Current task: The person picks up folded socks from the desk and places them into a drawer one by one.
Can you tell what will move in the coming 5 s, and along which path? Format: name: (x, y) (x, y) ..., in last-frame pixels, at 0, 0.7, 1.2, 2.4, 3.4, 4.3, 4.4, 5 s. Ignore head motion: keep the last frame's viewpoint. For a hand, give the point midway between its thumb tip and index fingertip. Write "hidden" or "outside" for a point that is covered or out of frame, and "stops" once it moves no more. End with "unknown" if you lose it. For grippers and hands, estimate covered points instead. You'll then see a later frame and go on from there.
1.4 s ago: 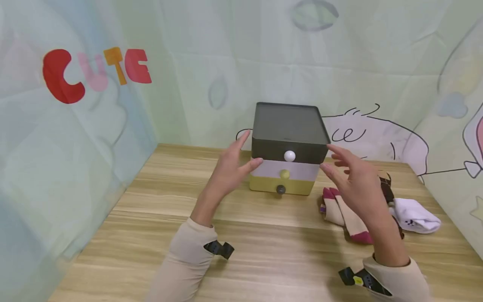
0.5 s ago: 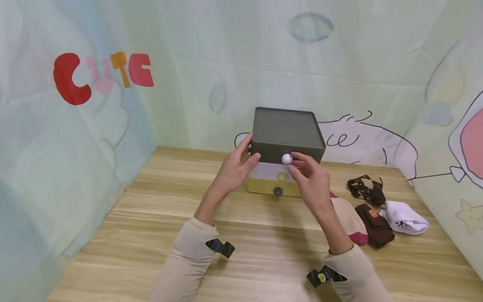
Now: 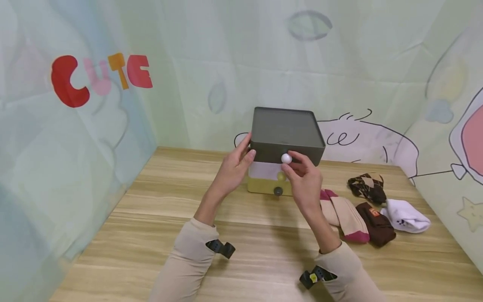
dark gray drawer with white knob: (286, 154) (287, 159) (287, 165) (288, 178) (290, 185) stops
right hand: (276, 160) (276, 163) (275, 173) (275, 198) (289, 209) (412, 212) (414, 212) (407, 209)

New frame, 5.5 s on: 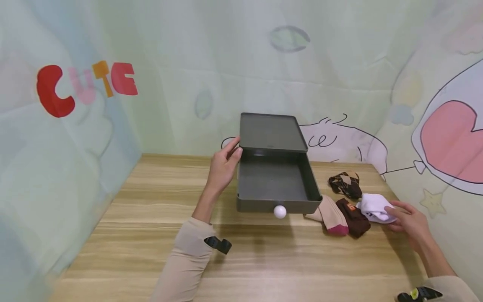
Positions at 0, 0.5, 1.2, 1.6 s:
folded white socks: (377, 208) (379, 206) (373, 179) (356, 157)
right hand: (375, 204) (380, 204) (378, 178) (362, 158)

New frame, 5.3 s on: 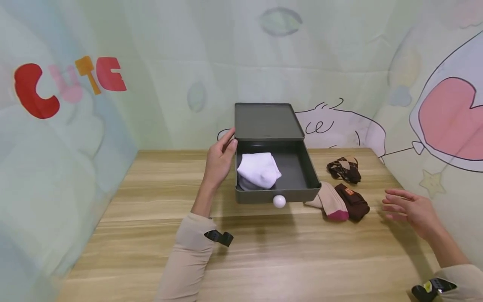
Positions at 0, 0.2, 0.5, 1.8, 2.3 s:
dark brown socks with orange label: (353, 202) (353, 202) (353, 202) (351, 211) (357, 190)
right hand: (374, 194) (368, 196) (359, 194) (339, 200) (357, 182)

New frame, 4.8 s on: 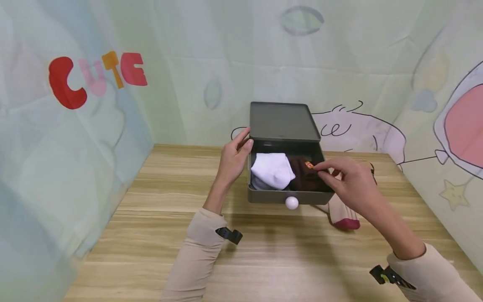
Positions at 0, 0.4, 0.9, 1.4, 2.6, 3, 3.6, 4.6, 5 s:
dark gray drawer with white knob: (291, 179) (291, 179) (290, 178) (287, 163) (284, 146) stops
white drawer with yellow knob: hidden hidden hidden hidden (278, 164) (279, 164) (280, 166) (283, 180) (285, 185)
right hand: (307, 172) (308, 195) (282, 201) (277, 174) (281, 163) (274, 167) (271, 169) (276, 197) (277, 209)

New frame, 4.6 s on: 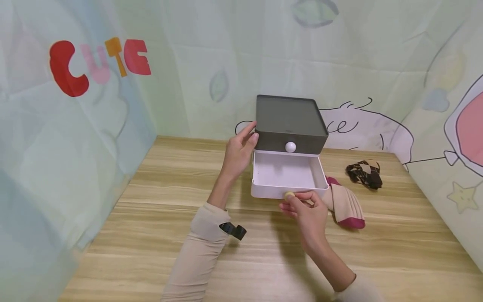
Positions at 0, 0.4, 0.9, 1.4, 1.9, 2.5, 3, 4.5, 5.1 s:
beige socks with magenta toes: (345, 203) (345, 203) (345, 203) (345, 203) (345, 203) (345, 203) (340, 207) (297, 177) (276, 181)
right hand: (281, 194) (282, 206) (288, 214) (369, 204) (353, 191) (328, 187) (326, 189) (298, 161) (270, 170)

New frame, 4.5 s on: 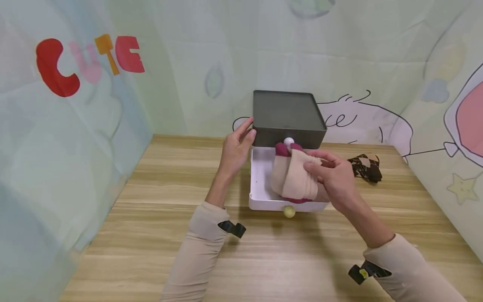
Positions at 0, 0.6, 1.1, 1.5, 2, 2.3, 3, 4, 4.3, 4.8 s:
beige socks with magenta toes: (295, 174) (274, 178) stops
brown argyle socks: (366, 168) (366, 168) (366, 168) (366, 168) (366, 168) (366, 168) (366, 168) (357, 165) (365, 161) (340, 160)
right hand: (297, 157) (268, 167) (280, 169) (275, 186) (298, 172) (366, 166) (372, 161) (358, 160) (368, 157) (336, 148)

